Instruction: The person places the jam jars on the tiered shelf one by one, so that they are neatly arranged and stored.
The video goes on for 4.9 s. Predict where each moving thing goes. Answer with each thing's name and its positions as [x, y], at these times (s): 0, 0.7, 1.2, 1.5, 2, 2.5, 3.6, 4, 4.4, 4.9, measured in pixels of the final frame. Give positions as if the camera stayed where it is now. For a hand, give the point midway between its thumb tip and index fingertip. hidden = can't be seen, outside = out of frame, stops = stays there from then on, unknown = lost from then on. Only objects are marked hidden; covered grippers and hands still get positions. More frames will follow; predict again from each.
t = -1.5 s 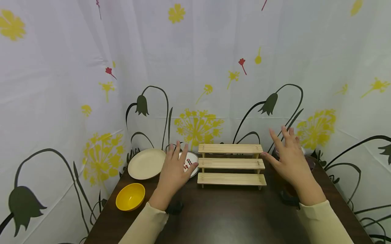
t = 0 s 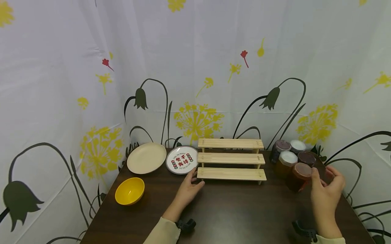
red jam jar: [298, 177] [298, 177] [301, 175] [300, 174] [300, 175] [300, 176] [302, 178] [289, 177] [270, 172] [255, 164]
right hand: [310, 166] [303, 176] [293, 177] [292, 177] [290, 177] [288, 179] [287, 177] [276, 177] [258, 172] [245, 162]

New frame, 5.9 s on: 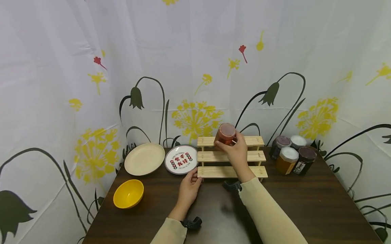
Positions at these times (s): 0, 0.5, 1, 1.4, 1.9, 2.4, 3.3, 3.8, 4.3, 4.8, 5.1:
red jam jar: [225, 136] [219, 131] [216, 132] stops
right hand: [214, 136] [208, 131] [207, 136] [207, 135] [207, 135] [209, 135] [232, 140] [257, 145] [274, 150] [274, 156] [275, 158]

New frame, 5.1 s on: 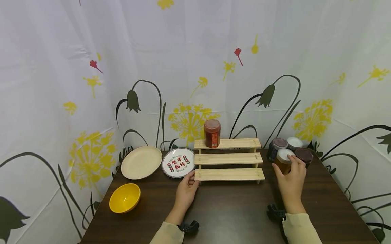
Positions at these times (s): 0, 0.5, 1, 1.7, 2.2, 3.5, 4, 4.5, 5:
yellow jam jar with white lid: [283, 161] [283, 162] [284, 161] [280, 163] [280, 164] [280, 164] [274, 162] [266, 152] [254, 140]
right hand: [272, 159] [272, 159] [271, 161] [269, 162] [271, 160] [270, 163] [264, 160] [257, 152] [245, 138]

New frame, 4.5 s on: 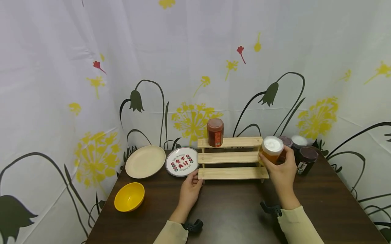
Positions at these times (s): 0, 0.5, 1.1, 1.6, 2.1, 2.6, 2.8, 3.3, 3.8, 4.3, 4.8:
yellow jam jar with white lid: [270, 151] [258, 138] [248, 134] stops
right hand: [261, 150] [249, 137] [240, 131] [239, 133] [238, 133] [238, 134] [240, 134] [242, 137] [255, 141] [283, 141] [301, 145]

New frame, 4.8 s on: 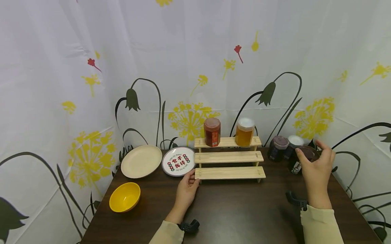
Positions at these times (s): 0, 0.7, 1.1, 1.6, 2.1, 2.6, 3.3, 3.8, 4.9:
dark purple jam jar with white label: [302, 159] [301, 160] [302, 160] [301, 160] [300, 161] [300, 162] [304, 158] [297, 150] [248, 149]
right hand: [297, 145] [296, 157] [294, 160] [292, 161] [288, 162] [288, 162] [292, 157] [285, 151] [236, 151]

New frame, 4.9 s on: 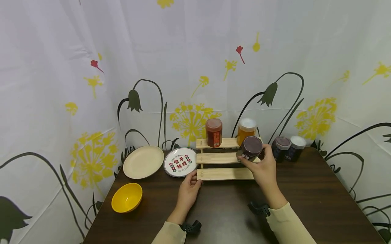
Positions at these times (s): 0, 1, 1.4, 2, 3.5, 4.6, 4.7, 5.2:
dark purple jam jar with white label: [250, 149] [226, 150] [226, 150] [223, 149] stops
right hand: [238, 151] [218, 152] [219, 154] [216, 153] [216, 155] [257, 144] [265, 143] [288, 146]

